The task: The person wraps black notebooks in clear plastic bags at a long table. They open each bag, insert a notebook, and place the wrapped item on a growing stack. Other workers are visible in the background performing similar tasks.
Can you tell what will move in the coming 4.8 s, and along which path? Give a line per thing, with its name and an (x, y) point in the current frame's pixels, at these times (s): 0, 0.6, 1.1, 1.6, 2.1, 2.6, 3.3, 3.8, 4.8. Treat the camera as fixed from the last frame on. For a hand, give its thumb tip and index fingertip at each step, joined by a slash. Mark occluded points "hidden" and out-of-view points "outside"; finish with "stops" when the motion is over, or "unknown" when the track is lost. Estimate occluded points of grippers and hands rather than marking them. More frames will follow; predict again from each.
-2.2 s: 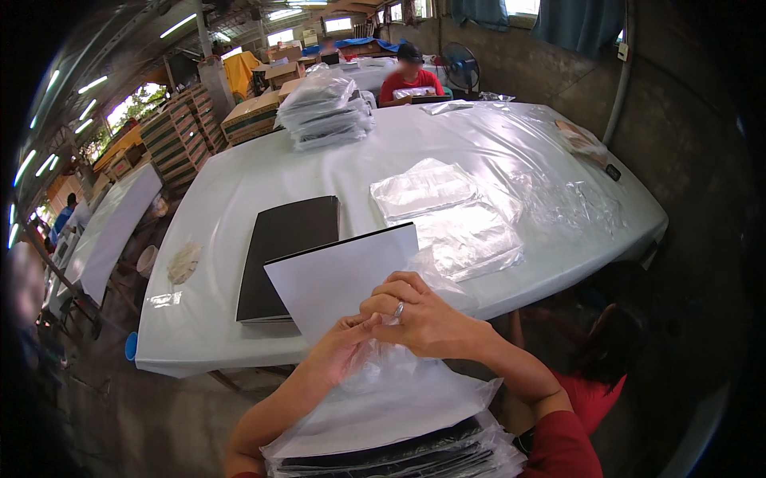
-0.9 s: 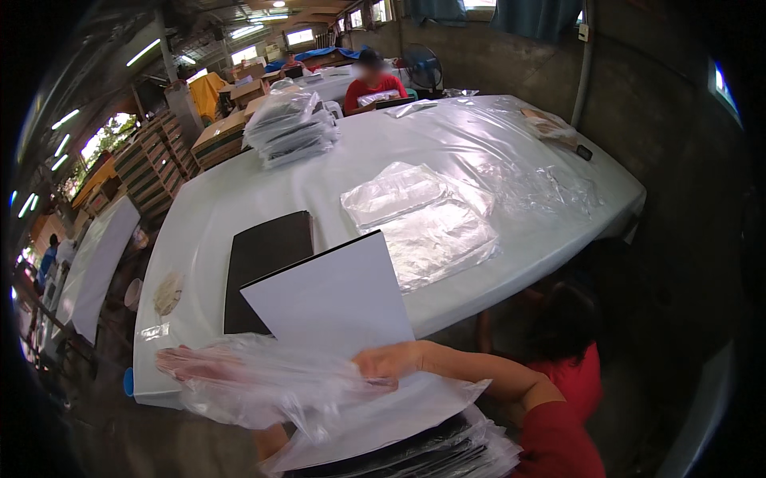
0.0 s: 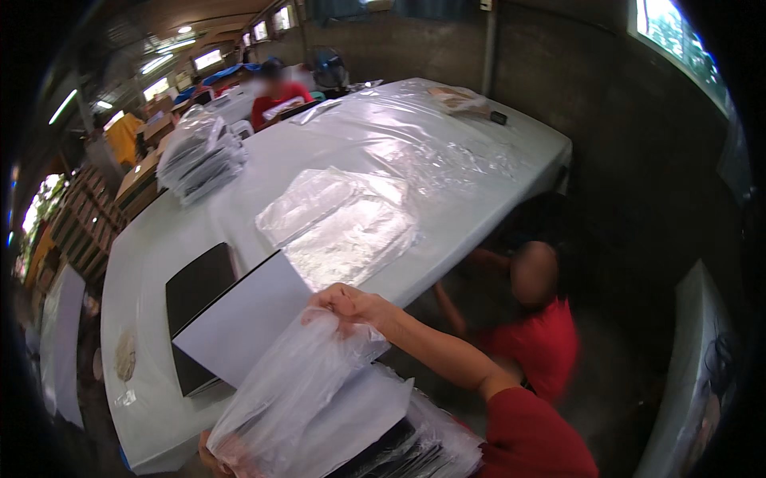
black notebook with white side: (251, 323) (251, 323) (251, 323) (236, 354) (184, 397) (216, 397) (344, 440) (328, 434) (328, 434)
clear plastic bag: (287, 394) (286, 417) (312, 355) (161, 382) (92, 407) (162, 403) (346, 441) (326, 436) (326, 436)
left hand: (226, 442)/(236, 422) (267, 438)/(281, 430) (205, 410)/(196, 384) (197, 391)/(175, 365) (188, 387)/(173, 355) (223, 402)/(223, 382) (285, 428)/(276, 411) (258, 434)/(246, 418) (206, 420)/(187, 397)
right hand: (343, 312)/(305, 323) (326, 377)/(307, 374) (316, 310)/(298, 289) (318, 287)/(279, 248) (333, 316)/(321, 308) (336, 312)/(319, 301) (381, 364)/(380, 360) (375, 279)/(361, 270) (370, 262)/(354, 248)

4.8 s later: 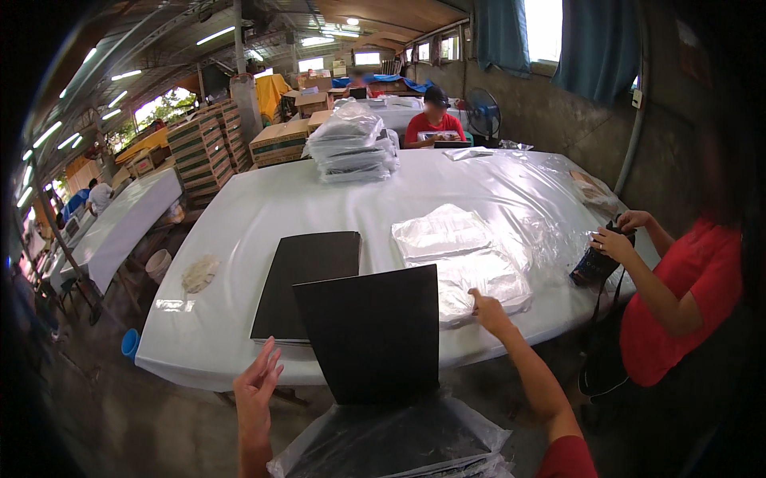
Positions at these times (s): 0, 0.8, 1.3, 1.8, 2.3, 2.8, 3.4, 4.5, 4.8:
black notebook with white side: (373, 335) (386, 334) (400, 333) (406, 358) stops
clear plastic bag: (476, 284) (471, 285) (462, 280) (467, 269) (445, 306) (428, 307) (390, 293) (327, 329) (339, 347)
left hand: (275, 373)/(269, 344) (388, 301)/(416, 276) (402, 282)/(424, 256) (449, 254)/(445, 233) (420, 248)/(432, 264) (406, 250)/(422, 261) (352, 242)/(372, 229) (407, 327)/(401, 274) (401, 331)/(396, 277)
right hand: (477, 309)/(469, 291) (480, 313)/(472, 300) (476, 278)/(479, 264) (452, 248)/(453, 225) (449, 287)/(450, 265) (444, 303)/(442, 291) (427, 317)/(434, 319) (422, 336)/(418, 321) (419, 338)/(414, 326)

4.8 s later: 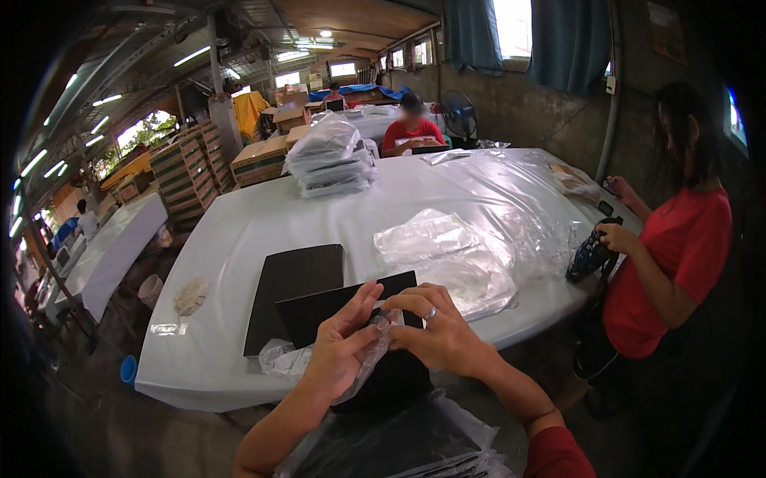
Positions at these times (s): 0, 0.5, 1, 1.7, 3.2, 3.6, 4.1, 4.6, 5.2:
black notebook with white side: (365, 341) (365, 341) (365, 341) (365, 341) (357, 347) (356, 348) (354, 361) (360, 380) (358, 377)
clear plastic bag: (323, 356) (350, 343) (379, 359) (335, 368) (354, 332) (353, 339) (356, 346) stops
left hand: (382, 336)/(374, 285) (322, 286)/(299, 242) (372, 380)/(367, 353) (244, 364)/(263, 336) (278, 348)/(279, 304) (277, 350)/(275, 308) (271, 350)/(262, 306) (279, 359)/(278, 322) (268, 362)/(260, 313)
right hand: (400, 341)/(393, 331) (409, 385)/(401, 380) (386, 369)/(391, 353) (431, 313)/(403, 325) (434, 308)/(417, 270) (433, 310)/(420, 269) (441, 331)/(430, 307) (424, 339)/(410, 328) (437, 324)/(418, 311)

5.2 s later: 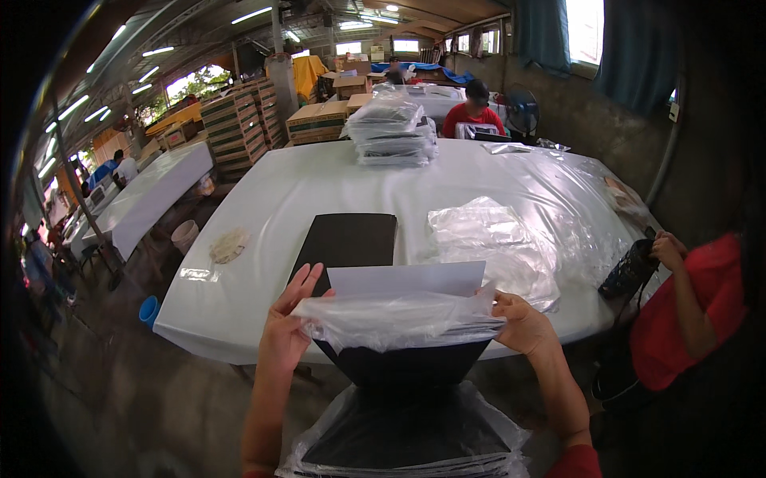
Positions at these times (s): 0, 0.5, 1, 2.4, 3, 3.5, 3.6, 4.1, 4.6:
black notebook with white side: (401, 353) (404, 343) (384, 390) (407, 420) stops
clear plastic bag: (397, 320) (402, 349) (390, 389) (407, 420) stops
left hand: (310, 323)/(310, 271) (327, 339)/(329, 313) (339, 398)/(340, 385) (401, 358)/(414, 342) (396, 318)/(416, 313) (409, 322)/(419, 311) (408, 322)/(418, 311) (415, 326)/(420, 305) (429, 317)/(446, 319)
right hand: (492, 312)/(473, 295) (495, 329)/(486, 318) (465, 384)/(460, 376) (501, 312)/(507, 294) (479, 295)/(480, 276) (469, 301)/(471, 297) (468, 301)/(468, 300) (476, 297)/(479, 293) (452, 335)/(443, 326)

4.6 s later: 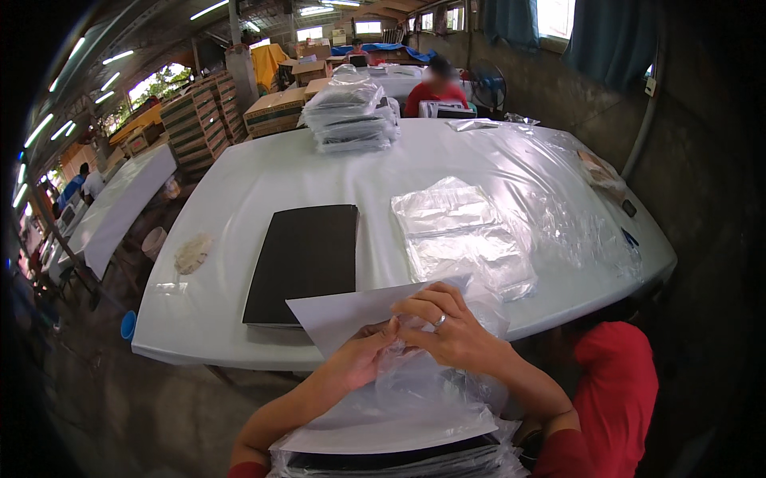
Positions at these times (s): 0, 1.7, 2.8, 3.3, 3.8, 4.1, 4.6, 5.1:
black notebook with white side: (371, 329) (371, 329) (371, 329) (371, 329) (373, 336) (366, 336) (378, 361) (387, 408)
clear plastic bag: (437, 358) (367, 367) (333, 360) (345, 347) (370, 321) (375, 329) (382, 360) (391, 407)
left hand: (393, 323)/(411, 322) (309, 369)/(347, 326) (253, 329)/(233, 307) (252, 332)/(260, 319) (268, 313)/(260, 278) (280, 308)/(291, 287) (305, 372)/(293, 353) (307, 389)/(302, 374)
right hand: (417, 343)/(406, 334) (445, 354)/(433, 369) (419, 378)/(413, 377) (443, 362)/(432, 354) (468, 290)/(457, 268) (454, 303)/(448, 305) (455, 350)/(452, 344) (448, 377)/(448, 371)

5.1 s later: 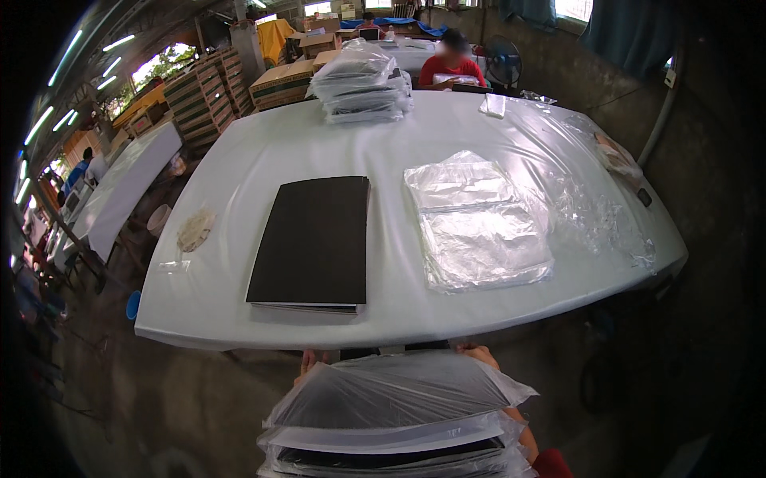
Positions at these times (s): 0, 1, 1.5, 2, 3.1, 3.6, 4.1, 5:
stack of plastic-wrapped black notebooks: (397, 433) (388, 406) (386, 343) outside (219, 192) (168, 253) (179, 268) (199, 288)
round beige bundle: (195, 229) (195, 229) (195, 229) (195, 229) (195, 229) (195, 229) (195, 229) (224, 175)
left hand: (313, 368)/(308, 352) (298, 405)/(272, 354) (326, 344)/(314, 295) (325, 230)/(298, 183) (198, 221)/(205, 240) (149, 256)/(158, 269) (157, 267)/(154, 265) (150, 313)/(144, 309)
right hand: (459, 359)/(458, 354) (463, 408)/(453, 378) (462, 344)/(471, 316) (565, 220)/(564, 196) (315, 223)/(327, 225) (194, 261)/(209, 264) (221, 227)/(221, 229) (219, 186)/(218, 172)

